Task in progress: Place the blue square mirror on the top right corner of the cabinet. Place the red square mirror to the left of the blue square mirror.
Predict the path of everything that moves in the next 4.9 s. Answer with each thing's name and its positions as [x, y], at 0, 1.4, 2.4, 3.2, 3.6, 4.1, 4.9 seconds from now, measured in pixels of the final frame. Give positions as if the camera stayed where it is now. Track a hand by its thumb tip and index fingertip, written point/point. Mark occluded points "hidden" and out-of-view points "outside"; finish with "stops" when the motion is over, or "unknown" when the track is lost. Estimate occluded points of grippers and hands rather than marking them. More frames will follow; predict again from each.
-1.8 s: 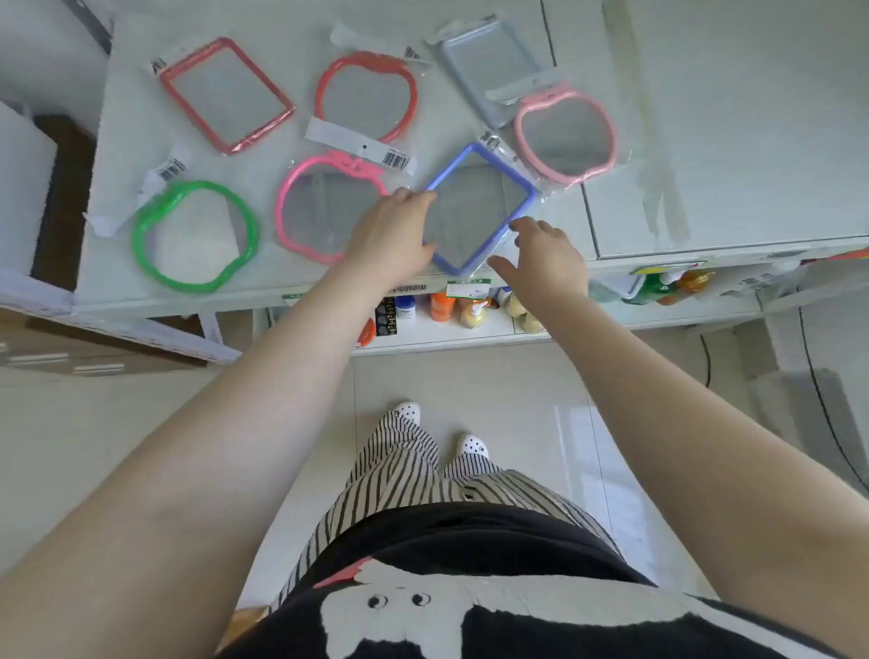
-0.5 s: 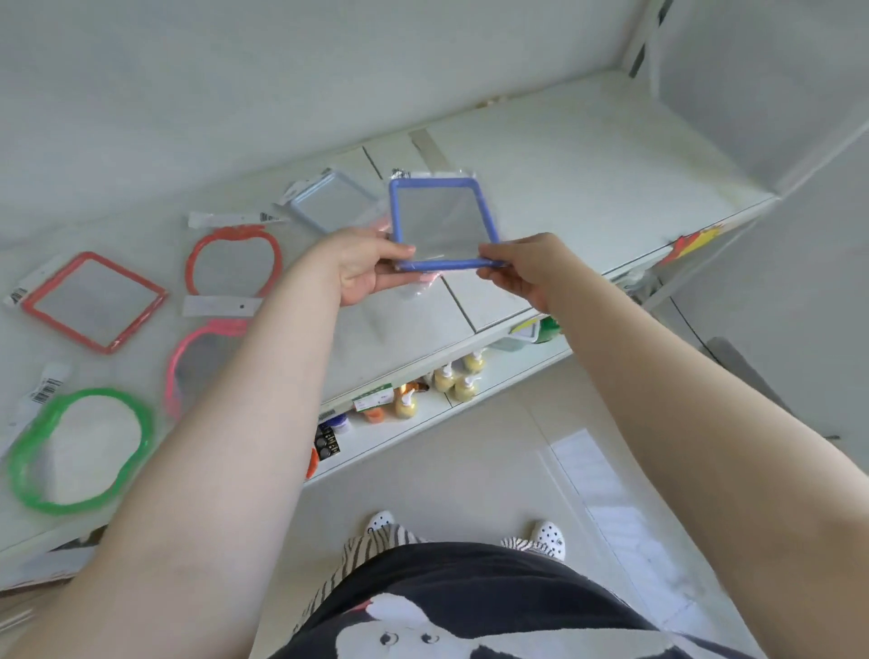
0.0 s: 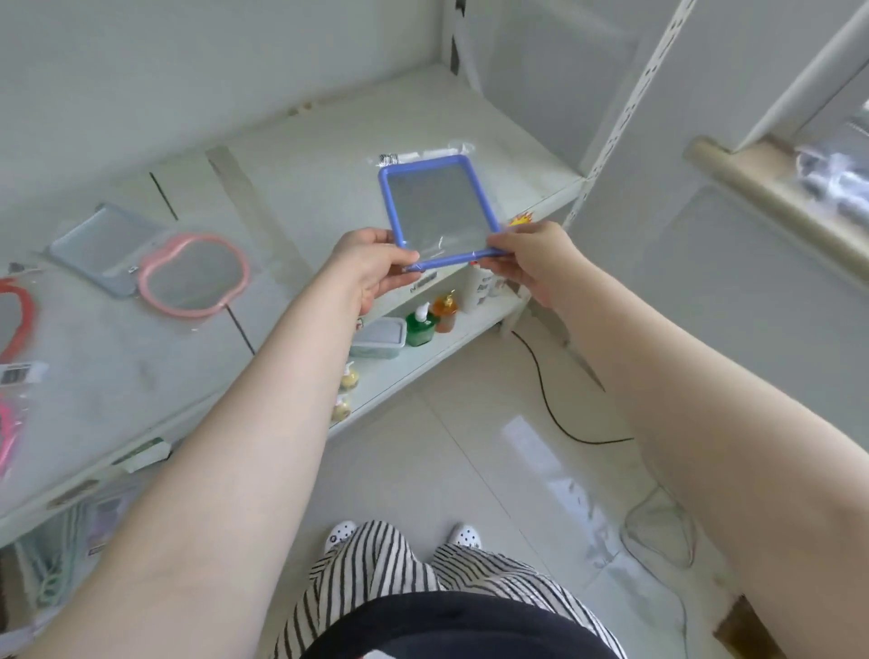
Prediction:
blue square mirror: [440, 212] [520, 101] [459, 101] [456, 112] stops
left hand: [415, 262]/[410, 245] [524, 128]/[502, 123] [465, 117]/[446, 115] [456, 131]/[438, 127] [465, 141]/[441, 125] [433, 225]/[403, 207] [261, 509]/[242, 478]
right hand: [488, 240]/[490, 239] [567, 107]/[580, 100] [492, 111]/[492, 108] [491, 116]/[496, 119] [497, 116]/[492, 104] [466, 184]/[443, 163] [320, 428]/[276, 412]

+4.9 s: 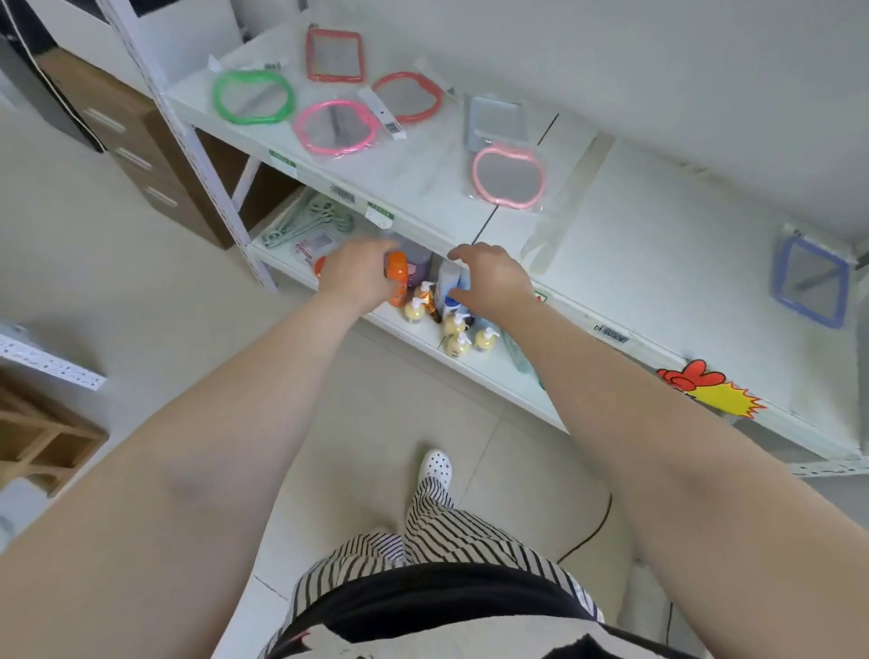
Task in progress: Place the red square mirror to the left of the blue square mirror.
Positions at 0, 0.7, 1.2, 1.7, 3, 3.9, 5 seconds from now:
red square mirror: [335, 56] [335, 56] [335, 56] [335, 56] [321, 16] [314, 91] [549, 354]
left hand: [389, 277]/[401, 258] [292, 154]/[293, 123] [232, 85]/[241, 62] [249, 43]/[256, 24] [288, 28]/[296, 32] [260, 98]/[278, 98] [484, 351]/[501, 336]
right hand: [456, 288]/[452, 255] [356, 150]/[357, 121] [303, 104]/[315, 82] [305, 59]/[320, 42] [331, 33]/[332, 42] [298, 113]/[296, 122] [527, 412]/[526, 418]

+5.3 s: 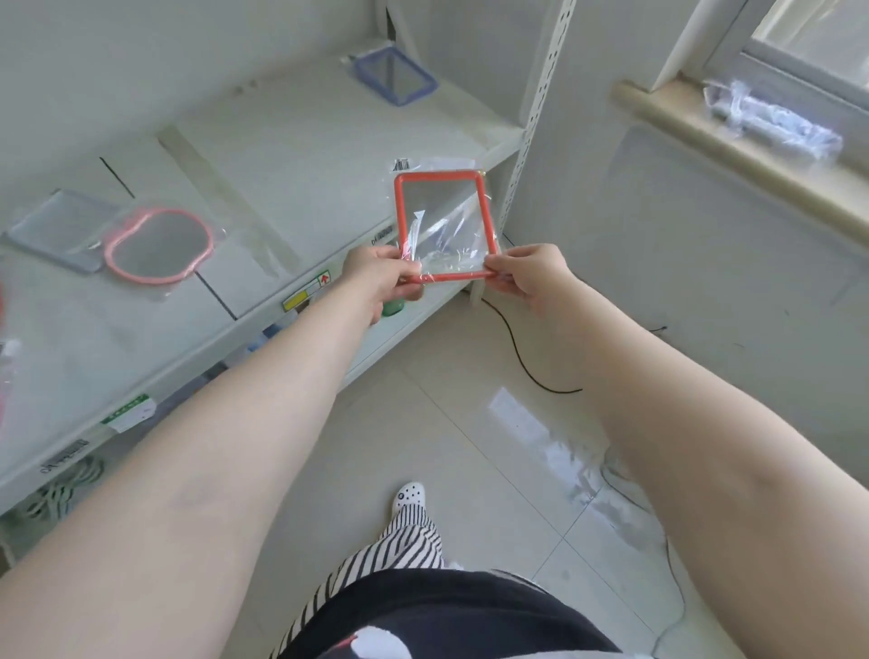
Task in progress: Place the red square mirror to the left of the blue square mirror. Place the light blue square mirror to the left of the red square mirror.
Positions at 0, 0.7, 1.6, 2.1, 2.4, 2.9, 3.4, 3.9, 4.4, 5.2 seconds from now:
red square mirror: [445, 226] [466, 117] [372, 68] [354, 77] [353, 95] [350, 101] stops
left hand: [420, 272]/[412, 258] [453, 155]/[437, 150] [368, 88]/[357, 96] [353, 102]/[339, 101] [348, 117]/[336, 120] [365, 118]/[331, 110] [374, 119]/[329, 107] [373, 116]/[329, 101] [367, 128]/[339, 117] [260, 370]/[229, 350]
right hand: [484, 263]/[487, 267] [502, 139]/[509, 143] [408, 75]/[415, 71] [389, 80]/[391, 87] [385, 90]/[388, 95] [397, 87]/[403, 76] [395, 95]/[400, 98] [397, 90]/[399, 81] [397, 102]/[392, 96] [283, 318]/[255, 307]

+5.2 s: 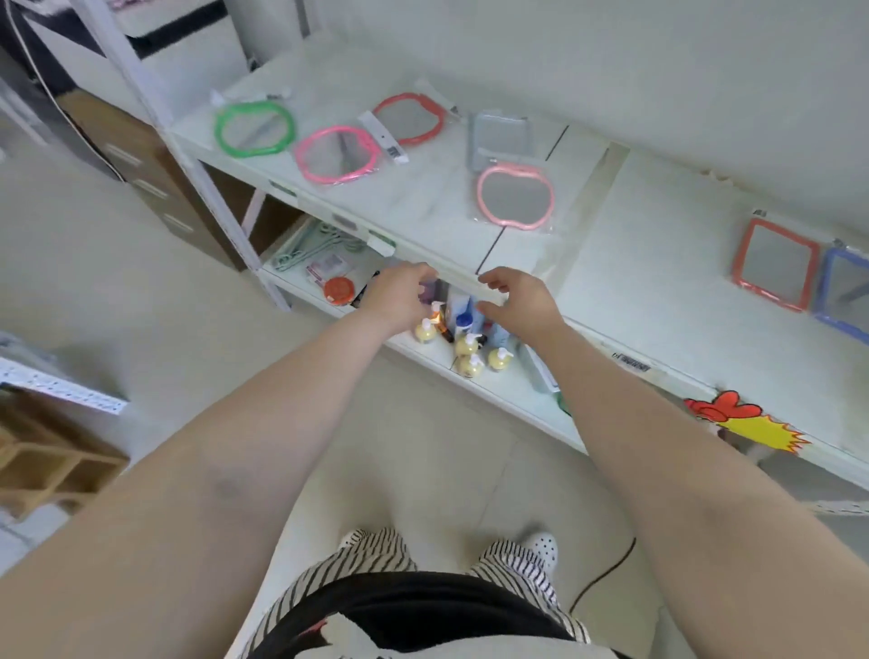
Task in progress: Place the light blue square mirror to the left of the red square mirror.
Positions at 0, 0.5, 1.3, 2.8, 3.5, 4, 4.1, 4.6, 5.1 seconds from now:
light blue square mirror: [500, 141] [500, 141] [500, 141] [494, 131] [465, 81] [460, 125] [472, 143] [576, 304] [720, 439]
left hand: [429, 310]/[438, 280] [304, 269]/[319, 239] [346, 144]/[366, 130] [462, 119]/[466, 133] [427, 68]/[429, 78] [413, 118]/[418, 117] [418, 134]/[427, 130] [513, 293]/[527, 277] [654, 440]/[659, 407]
right hand: [481, 307]/[482, 282] [366, 276]/[360, 261] [390, 166]/[400, 154] [507, 140]/[508, 153] [481, 97]/[475, 97] [468, 145]/[474, 144] [470, 169]/[486, 167] [568, 358]/[592, 360] [736, 522]/[751, 513]

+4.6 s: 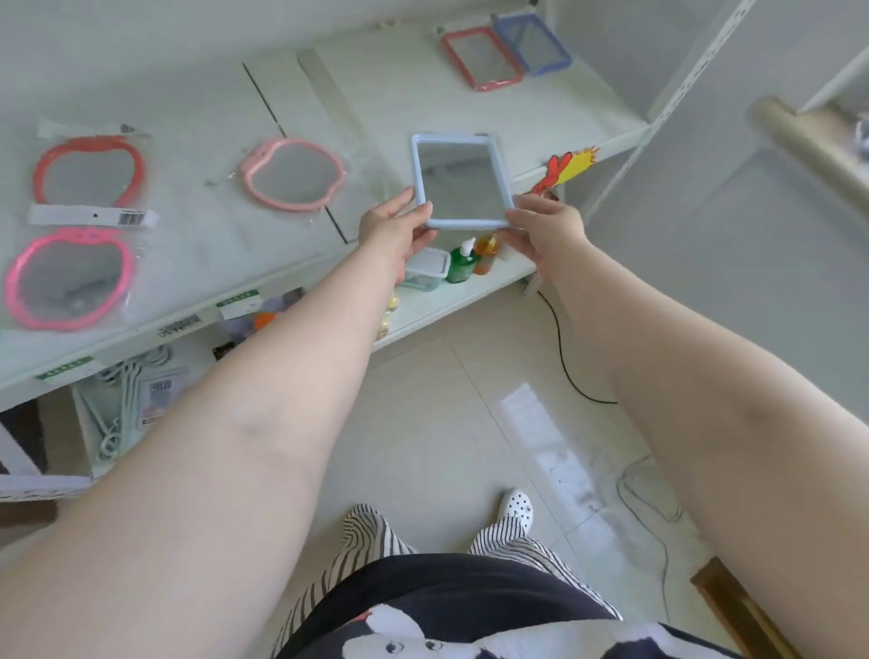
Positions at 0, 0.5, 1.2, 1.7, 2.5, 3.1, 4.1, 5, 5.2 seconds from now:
light blue square mirror: [460, 181] [613, 178] [590, 74] [519, 44] [435, 50] [434, 73] [429, 74] stops
left hand: [432, 211]/[415, 194] [587, 210]/[563, 193] [575, 102]/[552, 93] [516, 76]/[489, 73] [421, 70]/[405, 69] [438, 95]/[407, 90] [456, 92]/[403, 65] [448, 157]/[431, 138] [417, 205]/[396, 184]
right hand: [507, 215]/[512, 204] [651, 208]/[646, 198] [626, 102]/[623, 95] [558, 57]/[551, 53] [470, 60]/[466, 57] [486, 63]/[486, 58] [482, 75]/[484, 69] [483, 137]/[468, 127] [453, 174]/[435, 161]

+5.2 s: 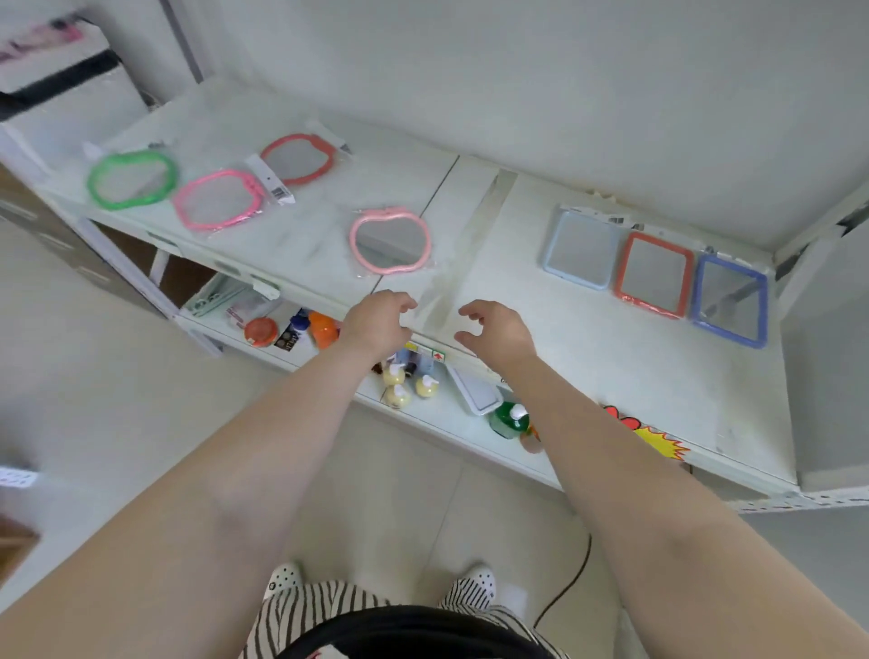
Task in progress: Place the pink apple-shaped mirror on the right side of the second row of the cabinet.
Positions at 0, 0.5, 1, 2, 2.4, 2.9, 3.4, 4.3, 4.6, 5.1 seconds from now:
bright pink apple-shaped mirror: [219, 200] [219, 200] [219, 200] [219, 200] [219, 200] [219, 201] [216, 198] [284, 428] [345, 518] [520, 565]
left hand: [402, 327]/[410, 300] [174, 333]/[194, 310] [106, 277]/[122, 258] [146, 163]/[175, 149] [179, 159]/[206, 148] [177, 191]/[186, 176] [171, 187]/[186, 174] [244, 392]/[272, 373] [304, 474]/[330, 452] [477, 514]/[502, 490]
right hand: [459, 332]/[461, 310] [249, 338]/[256, 314] [168, 271]/[173, 250] [185, 180]/[207, 166] [208, 182]/[234, 173] [207, 211]/[236, 221] [196, 222]/[223, 218] [240, 480]/[266, 489] [296, 589]/[327, 599] [490, 634]/[523, 652]

